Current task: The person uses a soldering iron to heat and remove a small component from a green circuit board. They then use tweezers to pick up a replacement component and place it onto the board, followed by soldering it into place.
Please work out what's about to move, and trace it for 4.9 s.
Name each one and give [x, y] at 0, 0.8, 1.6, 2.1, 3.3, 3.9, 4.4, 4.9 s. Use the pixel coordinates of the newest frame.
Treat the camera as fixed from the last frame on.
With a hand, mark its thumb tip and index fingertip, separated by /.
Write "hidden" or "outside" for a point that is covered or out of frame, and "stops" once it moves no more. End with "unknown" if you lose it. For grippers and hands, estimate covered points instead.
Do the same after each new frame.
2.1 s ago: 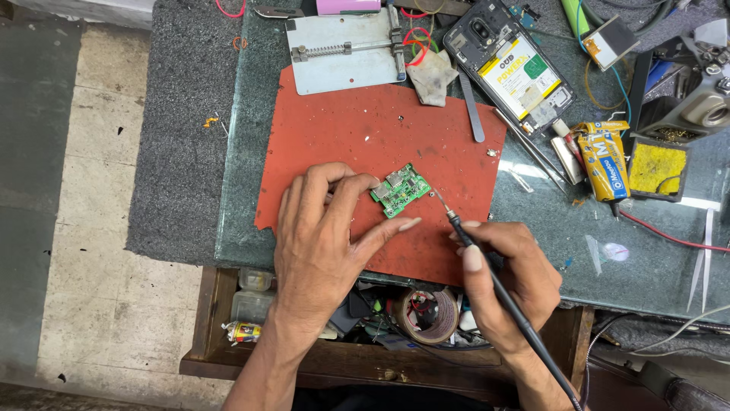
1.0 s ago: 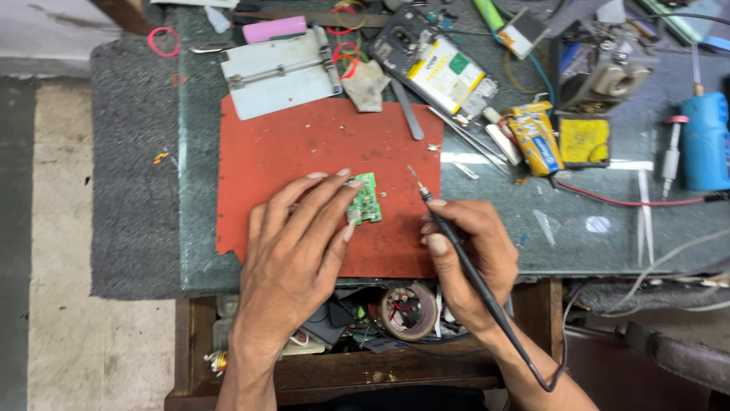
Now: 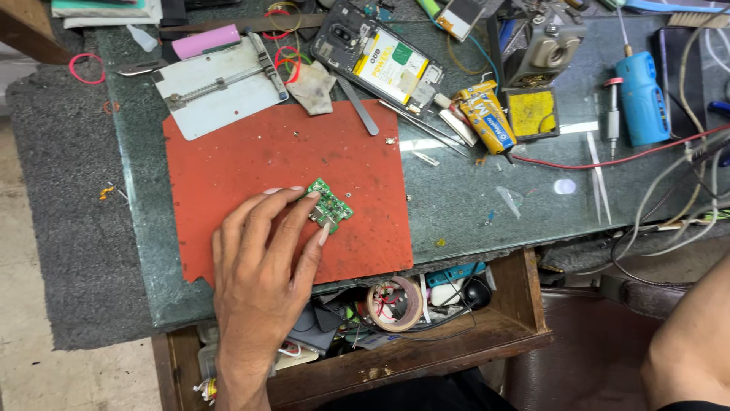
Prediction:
small green circuit board with brown back: [328, 205] [325, 202] [323, 203] [320, 213] [305, 192] stops
black corded soldering iron: hidden hidden hidden hidden [455, 201] [445, 218] [444, 232] [433, 244]
left hand: [324, 238]/[311, 202] [321, 235]/[309, 201] [321, 236]/[306, 200] [329, 237]/[300, 191] [286, 219]/[294, 183] [307, 227]/[287, 182] stops
right hand: [689, 96]/[679, 111] [640, 54]/[679, 39] unknown

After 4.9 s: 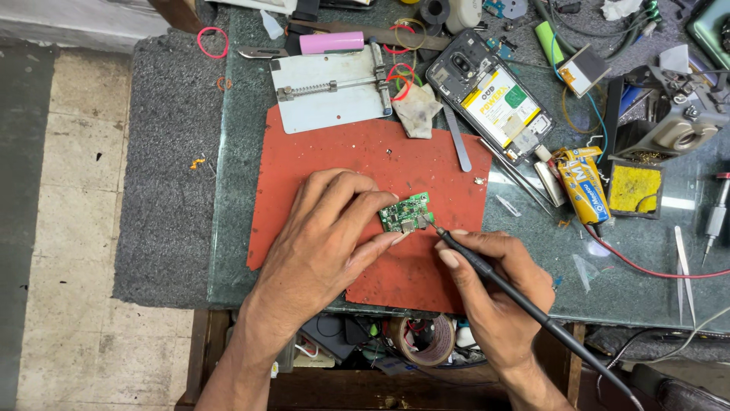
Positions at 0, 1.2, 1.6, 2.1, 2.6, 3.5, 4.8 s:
black corded soldering iron: [522, 301] [515, 310] [514, 311] [515, 314] [514, 315] stops
right hand: [452, 248]/[462, 238] [440, 253]/[456, 245] stops

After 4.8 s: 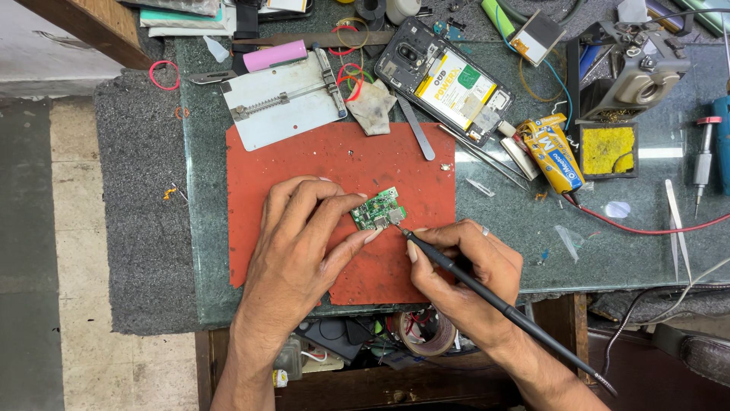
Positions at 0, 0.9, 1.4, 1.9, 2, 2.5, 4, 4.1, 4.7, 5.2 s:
small green circuit board with brown back: [378, 211] [379, 210] [376, 218] [364, 240] [364, 240] [360, 220] [365, 205] stops
black corded soldering iron: [494, 300] [495, 298] [515, 308] [511, 318] [509, 316] [494, 281] [495, 284] [494, 283] [493, 294] [490, 296]
left hand: [373, 242]/[360, 200] [370, 239]/[367, 205] [373, 245]/[367, 200] [377, 283]/[365, 205] [379, 276]/[358, 198] [364, 254]/[358, 191] [359, 236]/[358, 178] stops
right hand: [415, 247]/[426, 239] [417, 245]/[428, 235] [460, 235]/[460, 218] [463, 242]/[466, 221] [458, 240]/[463, 218] [431, 232]/[438, 216] [433, 232]/[439, 224] [432, 232]/[438, 224] [427, 238]/[434, 231] [423, 238]/[430, 233]

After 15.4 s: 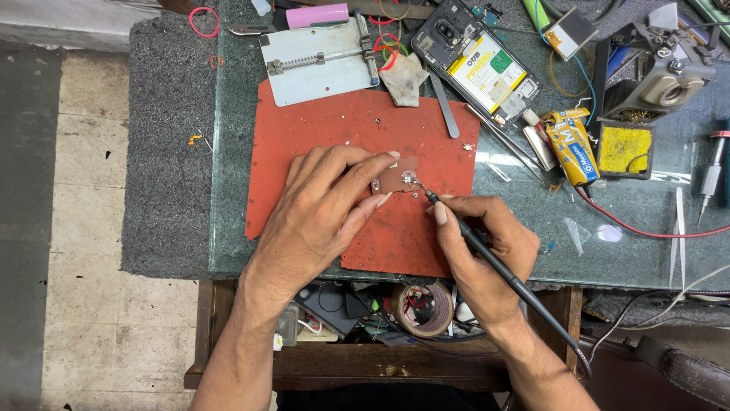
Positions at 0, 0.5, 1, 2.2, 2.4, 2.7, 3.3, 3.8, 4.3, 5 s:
small green circuit board with brown back: [395, 175] [397, 177] [396, 177] [373, 150] stops
black corded soldering iron: [503, 272] [504, 276] [504, 278] [522, 248] [525, 247] [526, 239] [523, 261] [505, 279] [498, 298] [502, 306]
left hand: [382, 205]/[391, 157] [383, 206]/[390, 161] [383, 206]/[390, 162] [369, 180]/[363, 132] stops
right hand: [442, 209]/[448, 203] [442, 213]/[449, 208] [441, 213]/[449, 207] [460, 201]/[468, 189] [465, 198]/[470, 192] [474, 191]/[472, 198] [468, 208]/[474, 200] [462, 227]/[466, 212] [467, 244]/[458, 233] [469, 256]/[467, 241]

